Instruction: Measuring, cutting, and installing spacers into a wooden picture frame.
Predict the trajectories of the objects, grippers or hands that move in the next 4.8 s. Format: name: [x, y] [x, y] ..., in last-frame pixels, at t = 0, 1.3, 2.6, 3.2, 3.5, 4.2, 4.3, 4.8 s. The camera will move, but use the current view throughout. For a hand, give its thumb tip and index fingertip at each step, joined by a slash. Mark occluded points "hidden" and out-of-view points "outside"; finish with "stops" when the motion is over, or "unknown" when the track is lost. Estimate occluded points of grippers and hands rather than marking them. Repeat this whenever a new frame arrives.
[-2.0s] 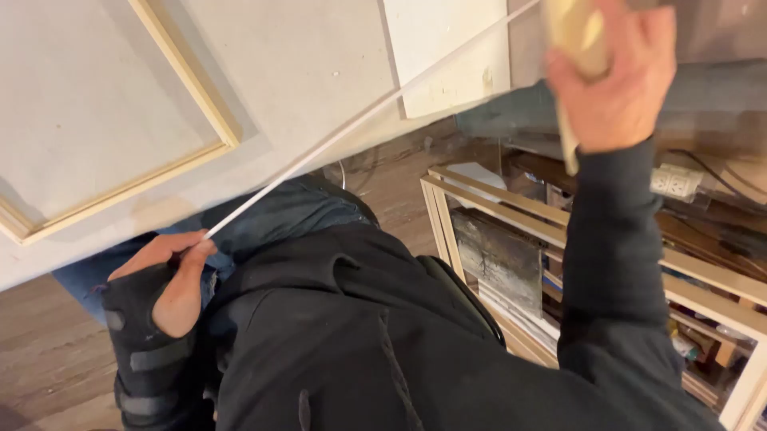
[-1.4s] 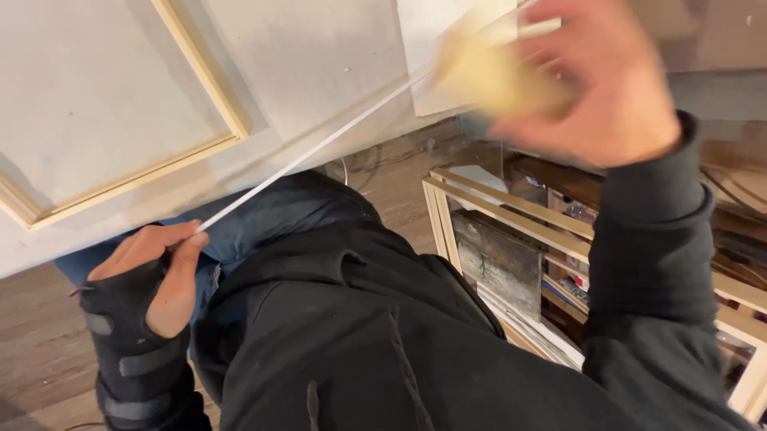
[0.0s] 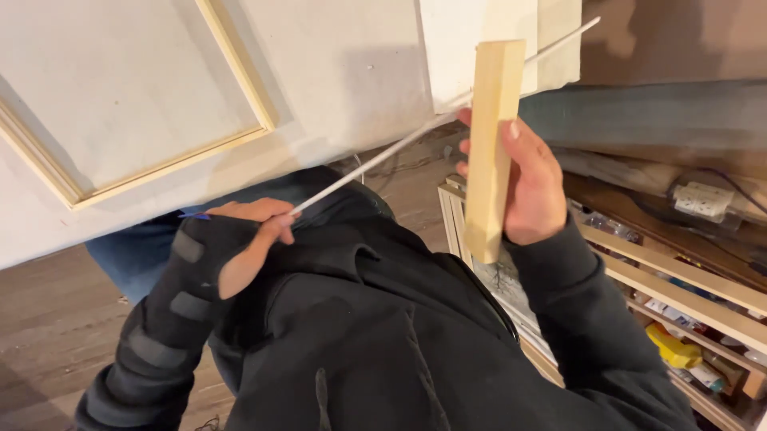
thin white plastic spacer strip: [437, 122] [413, 101] [423, 108] [381, 100] [384, 105] [398, 145] [395, 153] [501, 125]
wooden sanding block: [493, 150] [495, 75] [666, 16] hidden hidden hidden hidden hidden
left hand: [281, 217]/[291, 218] [262, 215]/[269, 209] [259, 223]/[266, 216] [253, 237]/[264, 230] [247, 235]/[258, 228] [206, 234]/[225, 226] [232, 232]/[248, 224] [318, 225]/[328, 224]
right hand: [519, 117]/[475, 104] [483, 109]/[500, 50] [640, 39]/[672, 3] unknown

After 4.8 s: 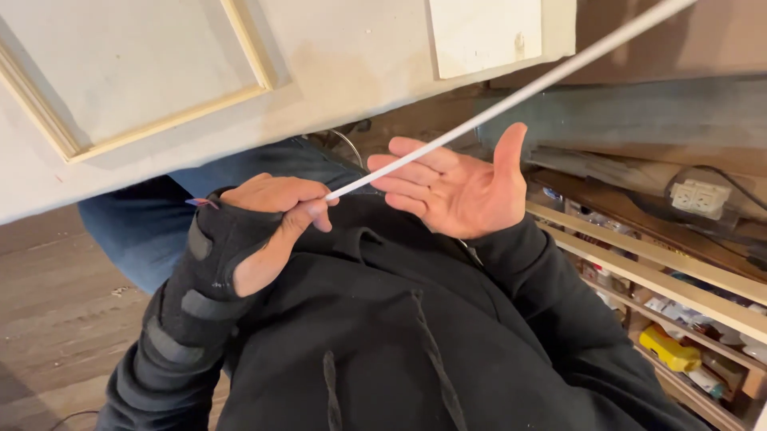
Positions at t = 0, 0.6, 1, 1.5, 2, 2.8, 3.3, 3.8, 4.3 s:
thin white plastic spacer strip: [497, 109] [464, 119] [306, 131] [338, 105] [543, 67] [410, 125] [345, 76] [269, 97] [263, 114]
left hand: [316, 207]/[325, 207] [272, 232]/[282, 230] [208, 250]/[224, 250] [221, 234]/[234, 229] [247, 235]/[258, 233] [223, 220]/[225, 216] [115, 204]/[119, 205] [116, 181]/[78, 158] [132, 176]/[101, 155]
right hand: [523, 126]/[395, 146] [563, 58]/[526, 94] outside/[630, 25] [575, 73]/[432, 78] [686, 24]/[592, 47] [429, 139]/[423, 135] [356, 84]/[356, 82] [281, 104]/[267, 89] [270, 123]/[252, 111]

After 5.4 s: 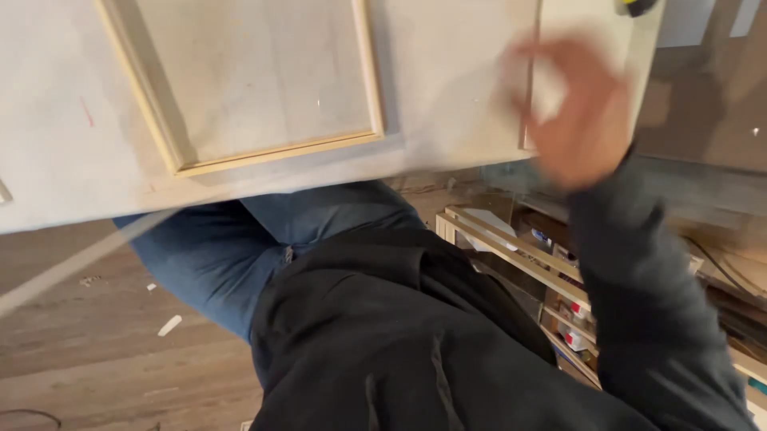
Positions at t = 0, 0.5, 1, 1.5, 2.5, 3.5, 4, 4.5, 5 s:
thin white plastic spacer strip: [60, 273] [229, 242] [203, 271] [197, 267] [177, 273] [174, 270] [177, 272] [148, 290] [213, 293]
yellow and black utility knife: [639, 6] [639, 6] [485, 131] [401, 199] [345, 217] [348, 223] [360, 220] [372, 217] [363, 209]
left hand: [233, 186]/[261, 189] [286, 226]/[309, 201] [284, 214]/[301, 197] [284, 211]/[300, 197] [286, 225]/[287, 214] [289, 234]/[288, 223] [283, 236]/[290, 215] [290, 238]/[293, 205] [285, 235]/[277, 199]

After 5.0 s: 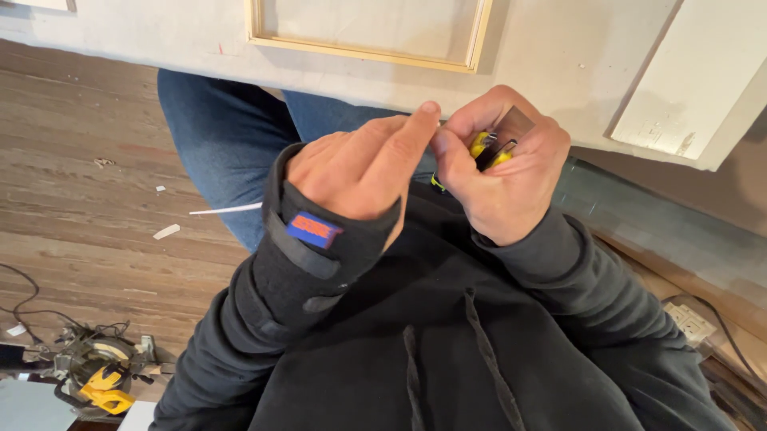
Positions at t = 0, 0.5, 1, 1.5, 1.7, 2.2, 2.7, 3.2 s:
thin white plastic spacer strip: [306, 186] [245, 197] [298, 165] [298, 165] [298, 164] [297, 162] [292, 159] [265, 155]
yellow and black utility knife: [482, 153] [474, 160] [459, 144] [459, 147] [459, 146] [461, 150] [462, 168] [493, 172]
left hand: [402, 149]/[426, 101] [405, 127]/[405, 104] [402, 133]/[404, 113] [406, 137]/[404, 121] [406, 138]/[406, 122] [408, 137]/[408, 126] [414, 149]/[414, 124] [415, 149]/[411, 123]
right hand: [442, 134]/[454, 146] [436, 134]/[439, 125] [440, 142]/[446, 162] [433, 147]/[440, 164] [436, 150]/[443, 167] [439, 152]/[447, 168] [438, 168]/[448, 169] [445, 163]/[443, 151]

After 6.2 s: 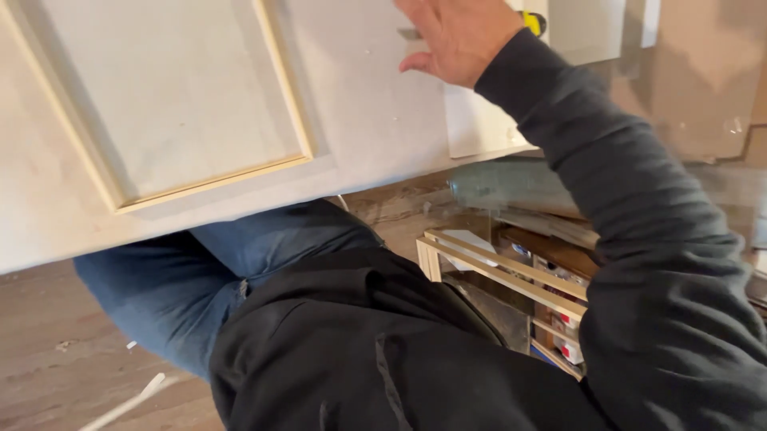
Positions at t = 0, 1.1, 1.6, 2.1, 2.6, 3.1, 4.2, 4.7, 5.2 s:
thin white plastic spacer strip: [120, 409] [117, 275] [269, 150] [319, 157] [295, 163] [310, 157] [344, 156] stops
yellow and black utility knife: [509, 24] [509, 24] [509, 24] [509, 24] [509, 24] [509, 24] [507, 42] [475, 121] [355, 205]
right hand: [408, 62]/[412, 3] [164, 317]/[117, 252] [337, 133]/[324, 125] [341, 158]/[322, 149] [332, 163]/[313, 153] [335, 158]/[326, 148] [516, 61]/[537, 52] [486, 149]/[491, 123] [357, 227]/[367, 202]

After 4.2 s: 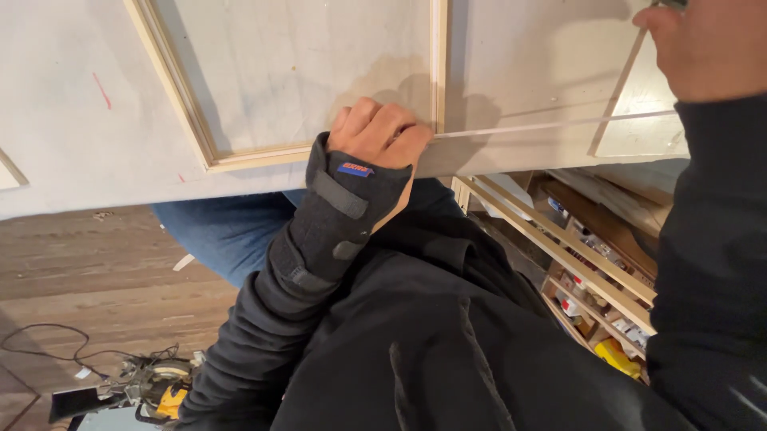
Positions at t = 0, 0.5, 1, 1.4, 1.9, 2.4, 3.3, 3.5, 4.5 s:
thin white plastic spacer strip: [473, 133] [473, 136] [474, 132] [470, 130] [468, 129] [470, 127] [453, 134] [446, 135] [325, 118]
yellow and black utility knife: [671, 4] [687, 133] [476, 193] [446, 186] [444, 181] [445, 182] [442, 185] [509, 185] [580, 29]
left hand: [409, 147]/[427, 134] [408, 152]/[435, 125] [414, 146]/[436, 115] [416, 146]/[434, 111] [427, 150]/[434, 107] [429, 148]/[435, 106] [430, 147]/[434, 112] [427, 142]/[430, 120] [405, 138]/[419, 134]
right hand: [667, 30]/[699, 23] [663, 161]/[679, 129] [457, 212]/[474, 186] [434, 215]/[454, 184] [431, 212]/[451, 184] [432, 211]/[452, 185] [428, 214]/[453, 184] [478, 195]/[504, 174] [545, 52]/[571, 28]

